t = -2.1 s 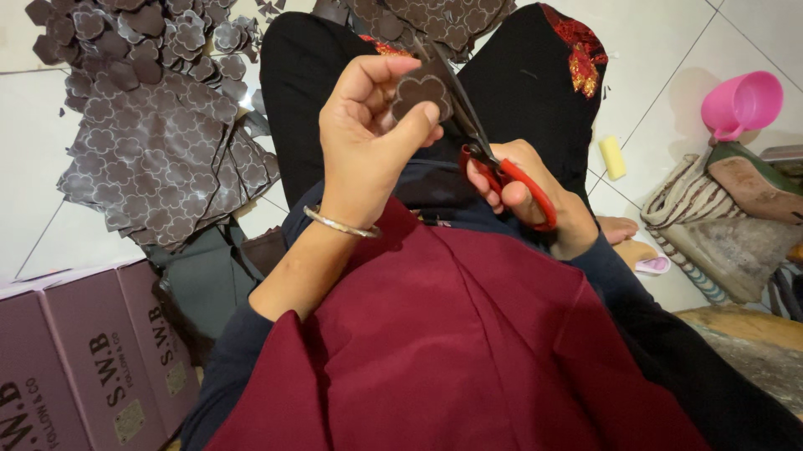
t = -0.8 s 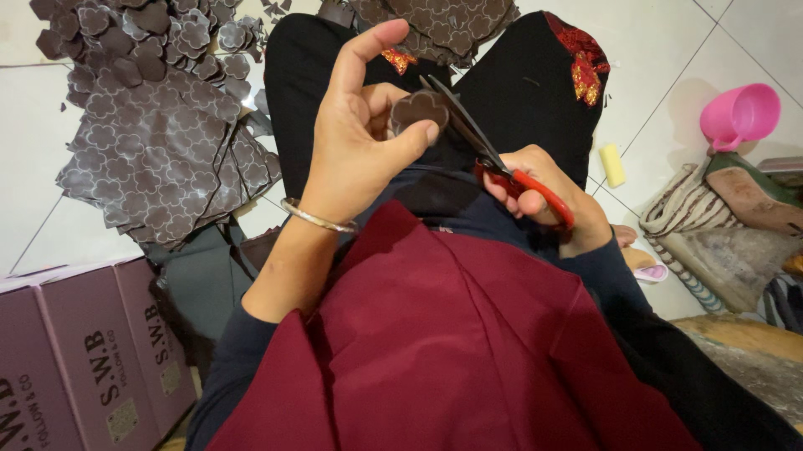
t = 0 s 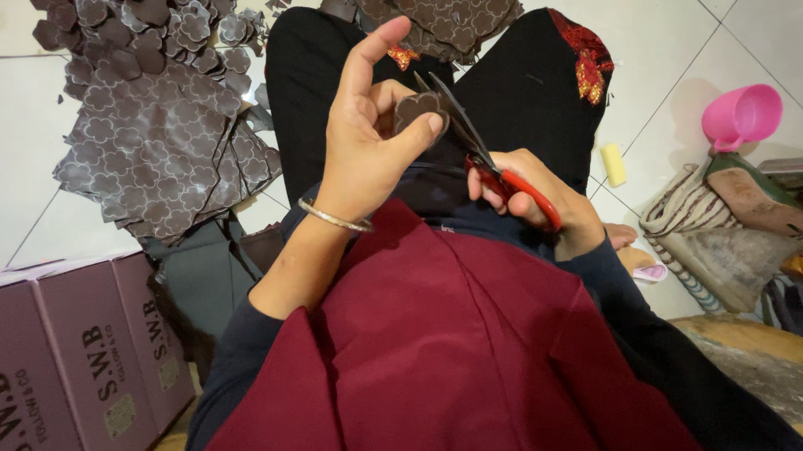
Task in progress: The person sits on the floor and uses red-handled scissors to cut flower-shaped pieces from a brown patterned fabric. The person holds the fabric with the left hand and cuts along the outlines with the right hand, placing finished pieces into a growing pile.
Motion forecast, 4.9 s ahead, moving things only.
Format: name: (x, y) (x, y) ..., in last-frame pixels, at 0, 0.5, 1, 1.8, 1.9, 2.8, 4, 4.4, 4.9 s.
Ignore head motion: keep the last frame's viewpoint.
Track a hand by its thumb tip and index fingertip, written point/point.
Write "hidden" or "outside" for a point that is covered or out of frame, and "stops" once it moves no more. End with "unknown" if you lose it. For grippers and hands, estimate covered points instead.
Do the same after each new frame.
red-handled scissors: (489, 165) (486, 164) (487, 164) (474, 158) (474, 158) (505, 75) (499, 78) stops
brown flower-shaped fabric piece: (420, 115) (416, 115) (416, 108) (412, 104) (411, 104) (200, 36) hidden hidden hidden
left hand: (436, 120)/(397, 34) (431, 117)/(389, 29) (426, 114)/(389, 24) (427, 108)/(388, 31) (428, 106)/(389, 30) (191, 28)/(170, 12) (345, 1)/outside outside (390, 25)/outside
right hand: (534, 202)/(485, 196) (528, 195)/(490, 197) (523, 196)/(492, 198) (509, 188)/(485, 197) (508, 185)/(482, 196) (546, 50)/(497, 103) (525, 57)/(490, 102) (524, 58)/(491, 103) (514, 61)/(490, 103)

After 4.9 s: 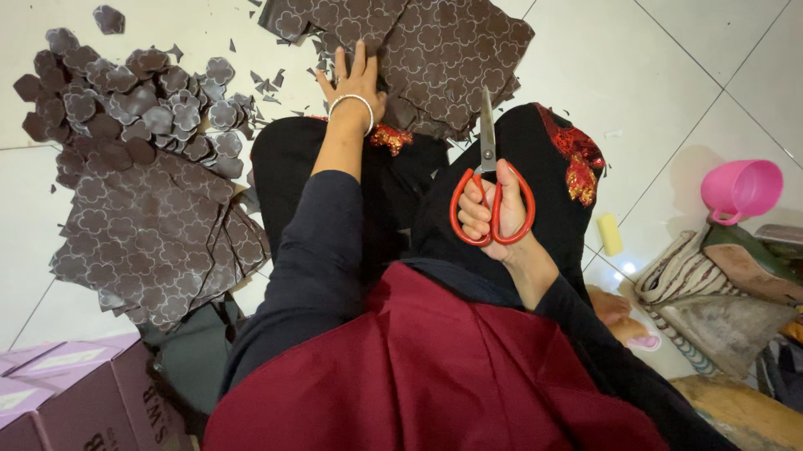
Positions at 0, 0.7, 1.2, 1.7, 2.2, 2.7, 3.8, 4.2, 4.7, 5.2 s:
red-handled scissors: (491, 173) (500, 161) (569, 193) (558, 223) (474, 273) (463, 303) (461, 301) (465, 305) (463, 305) (464, 297)
brown flower-patterned fabric sheet: (345, 23) (410, 162) (502, 171) (443, 220) (282, 248) (331, 232) (341, 257) stops
left hand: (384, 94)/(373, 50) (443, 204)/(441, 202) (465, 283)/(453, 272) (454, 297)/(451, 247) (364, 255)/(387, 271) (406, 264)/(413, 254) (416, 283)/(427, 291) (417, 283)/(426, 284) (419, 281)/(429, 286) (419, 290)/(429, 289)
right hand: (508, 158)/(483, 199) (513, 160)/(460, 166) (511, 201)/(504, 170) (487, 262)/(481, 222) (469, 323)/(445, 264) (467, 359)/(431, 286) (479, 365)/(442, 304) (486, 370)/(462, 320) (484, 368)/(463, 322) (475, 354)/(463, 320)

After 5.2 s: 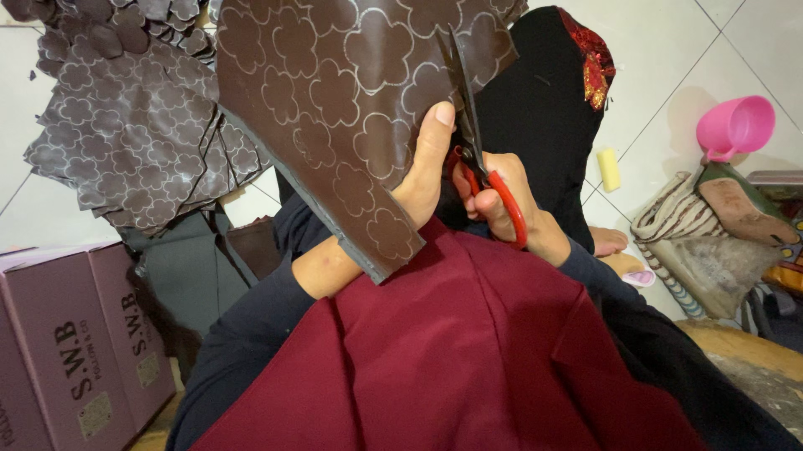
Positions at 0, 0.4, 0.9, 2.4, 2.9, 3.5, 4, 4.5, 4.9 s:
red-handled scissors: (477, 158) (478, 156) (481, 155) (545, 91) (502, 167) (494, 173) (495, 172) (505, 173) (506, 171)
brown flower-patterned fabric sheet: (355, 88) (355, 89) (353, 87) (427, 52) (387, 51) (408, 56) (410, 60) (418, 59) (424, 59)
left hand: (438, 112)/(445, 128) (442, 111)/(452, 124) (438, 114)/(444, 116) (441, 127)/(438, 86) (430, 114)/(422, 90) (442, 137)/(434, 113) (450, 137)/(444, 114) (451, 139)/(443, 110) (451, 143)/(446, 104)
right hand: (490, 201)/(471, 199) (495, 199)/(475, 197) (494, 196)/(481, 198) (484, 126)/(489, 112) (516, 217)/(479, 176) (521, 220)/(469, 187) (543, 212)/(480, 192) (549, 217)/(505, 191) (550, 214)/(503, 190)

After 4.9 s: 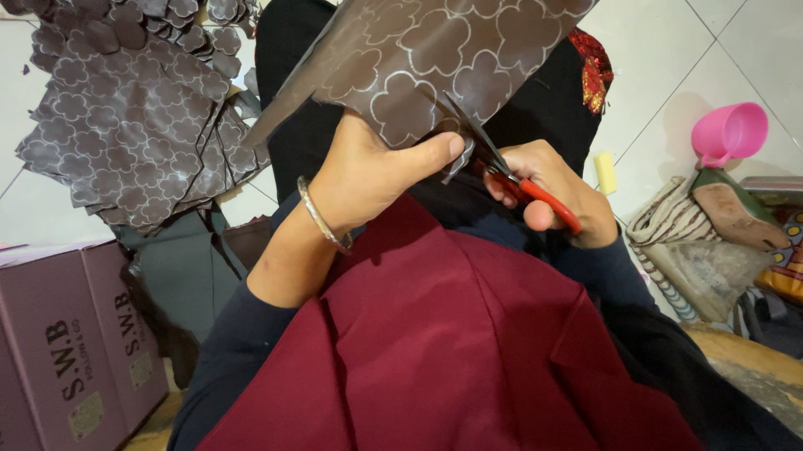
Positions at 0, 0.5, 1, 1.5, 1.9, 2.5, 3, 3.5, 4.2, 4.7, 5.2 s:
red-handled scissors: (506, 173) (508, 175) (507, 172) (502, 164) (498, 151) (491, 161) (495, 169) (495, 180) (501, 193) (549, 190) (516, 186)
brown flower-patterned fabric sheet: (427, 60) (434, 58) (439, 56) (435, 55) (442, 37) (436, 53) (379, 54) (387, 9) (337, 63) (368, 164) (375, 32)
left hand: (452, 145)/(447, 106) (461, 147)/(451, 110) (456, 148)/(451, 118) (453, 142)/(449, 106) (439, 101)/(439, 72) (432, 100)/(450, 75) (429, 104)/(441, 56) (416, 97)/(413, 44) (398, 133)/(401, 117) (340, 215)/(377, 211) (414, 106)/(425, 71)
right hand: (549, 217)/(502, 192) (559, 219)/(505, 196) (559, 217)/(513, 198) (546, 207)/(506, 194) (534, 190)/(495, 187) (535, 186)/(464, 189) (527, 190)/(474, 197) (521, 209)/(472, 210) (531, 213)/(493, 225) (592, 218)/(528, 214) (523, 227)/(502, 207)

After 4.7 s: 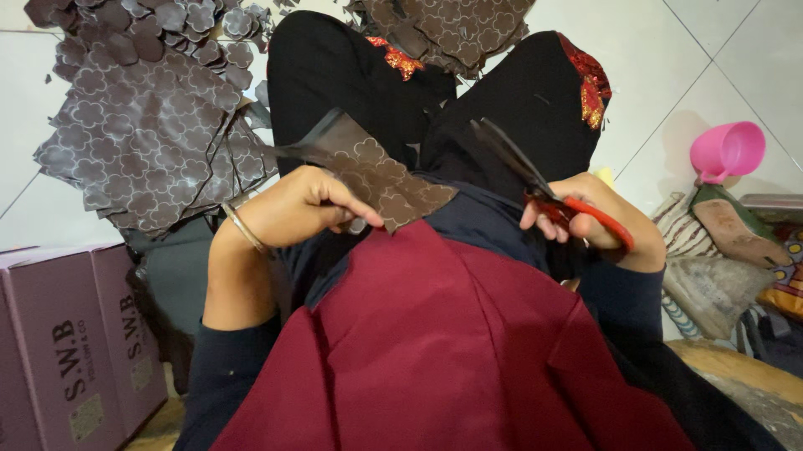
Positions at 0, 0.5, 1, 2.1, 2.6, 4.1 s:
red-handled scissors: (550, 200) (518, 196) (536, 198) (539, 204) (535, 200) (526, 201)
brown flower-patterned fabric sheet: (374, 173) (385, 47) (465, 85) (480, 108) (485, 96) (468, 94)
left hand: (345, 222)/(382, 219) (421, 118)/(432, 84) (451, 154)/(465, 89) (458, 177)/(486, 103) (454, 171)/(488, 93) (443, 171)/(500, 91)
right hand: (592, 227)/(529, 225) (524, 235)/(504, 217) (540, 241)/(524, 212) (572, 244)/(536, 231) (565, 238)/(539, 230) (570, 229)/(520, 234)

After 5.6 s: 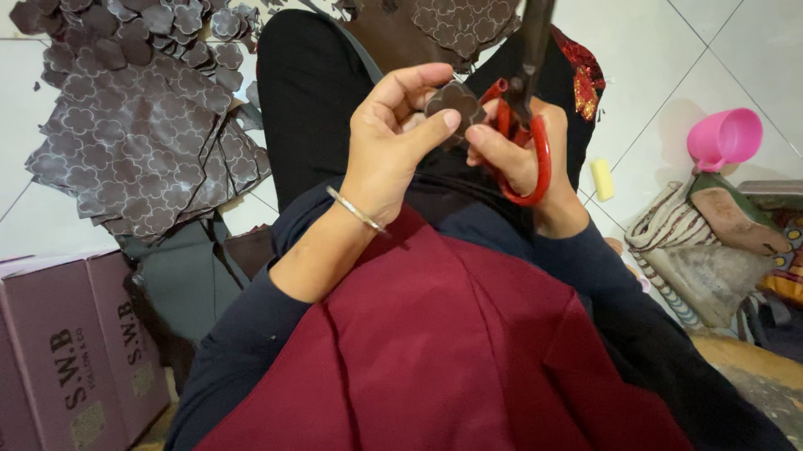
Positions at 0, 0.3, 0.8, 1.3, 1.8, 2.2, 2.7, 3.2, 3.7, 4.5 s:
red-handled scissors: (521, 100) (538, 90) (464, 153) (463, 158) (465, 154) (469, 155) stops
brown flower-shaped fabric piece: (454, 109) (439, 111) (418, 103) (418, 109) (419, 108) (420, 110) (424, 115) (420, 116) (424, 115) (418, 106)
left hand: (452, 117)/(445, 76) (442, 112)/(435, 92) (426, 105)/(414, 72) (426, 110)/(413, 81) (429, 109)/(416, 79) (430, 113)/(415, 80) (437, 118)/(421, 91) (434, 120)/(419, 89) (436, 119)/(420, 90) (428, 111)/(424, 84)
right hand: (475, 129)/(480, 125) (504, 114)/(479, 114) (481, 191)/(428, 161) (487, 202)/(425, 164) (497, 195)/(441, 179) (511, 192)/(437, 160) (519, 192)/(436, 162) (524, 194)/(462, 196) (496, 185)/(463, 194) (497, 198)/(441, 158)

